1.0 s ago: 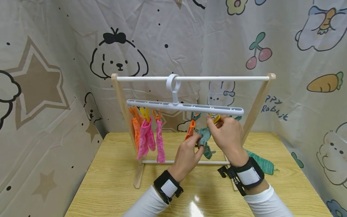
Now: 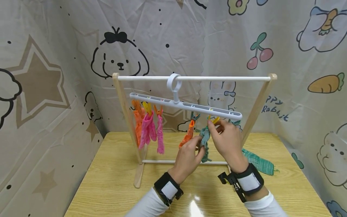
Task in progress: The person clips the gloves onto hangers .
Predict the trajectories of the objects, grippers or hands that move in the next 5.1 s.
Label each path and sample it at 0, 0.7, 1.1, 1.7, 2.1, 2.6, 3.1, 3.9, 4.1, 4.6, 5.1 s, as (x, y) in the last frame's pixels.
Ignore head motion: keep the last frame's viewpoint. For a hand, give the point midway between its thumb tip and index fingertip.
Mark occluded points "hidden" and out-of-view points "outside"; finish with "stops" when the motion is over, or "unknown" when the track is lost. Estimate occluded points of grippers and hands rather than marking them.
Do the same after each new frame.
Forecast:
left hand: (200, 142) (199, 144) (195, 148) (192, 152) (190, 157) (188, 162) (190, 167) (199, 174) (201, 175) (205, 178) (208, 178)
right hand: (206, 124) (208, 131) (208, 137) (208, 143) (210, 146) (211, 152) (214, 157) (224, 164) (227, 164) (238, 166) (248, 165)

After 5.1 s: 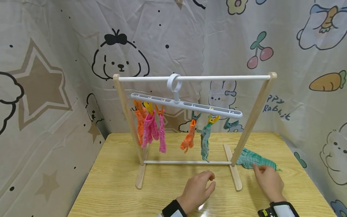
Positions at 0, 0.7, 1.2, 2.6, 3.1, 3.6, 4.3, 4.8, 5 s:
green knit glove: (255, 160) (255, 160) (255, 159) (254, 164) (254, 165) (256, 164) (259, 159) (261, 155) (262, 154)
left hand: (209, 178) (211, 178) (208, 177) (206, 179) (205, 179) (206, 177) (210, 174) (212, 172) (213, 171)
right hand: (250, 165) (248, 165) (248, 166) (250, 170) (250, 167) (251, 169) (257, 166) stops

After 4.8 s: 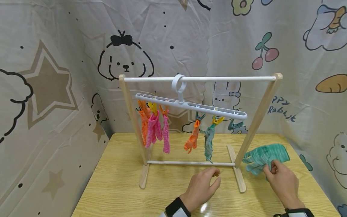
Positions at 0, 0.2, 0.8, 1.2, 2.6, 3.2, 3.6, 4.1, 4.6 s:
green knit glove: (266, 157) (267, 156) (272, 154) (272, 152) (248, 150) (244, 150) (244, 149) stops
left hand: (215, 173) (217, 172) (220, 168) (222, 165) (223, 149) (220, 144) (223, 137) (224, 130) (226, 126)
right hand: (261, 166) (262, 167) (268, 167) (269, 166) (247, 162) (243, 161) (242, 161) (240, 160) (238, 159)

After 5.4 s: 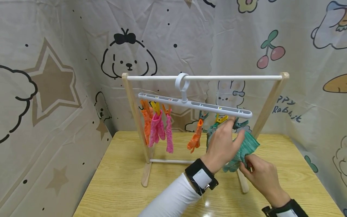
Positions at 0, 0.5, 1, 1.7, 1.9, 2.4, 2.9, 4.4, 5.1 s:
green knit glove: (244, 148) (243, 149) (243, 149) (242, 150) (241, 150) (239, 153) (239, 152) stops
left hand: (234, 122) (239, 127) (238, 129) (236, 130) stops

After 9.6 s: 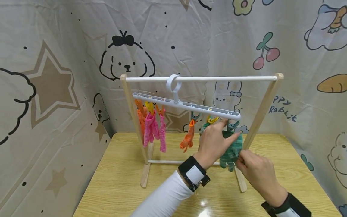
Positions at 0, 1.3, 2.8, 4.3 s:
green knit glove: (232, 149) (222, 147) stops
left hand: (229, 126) (223, 126) (211, 139) (204, 158)
right hand: (234, 158) (231, 160) (229, 167) (229, 173)

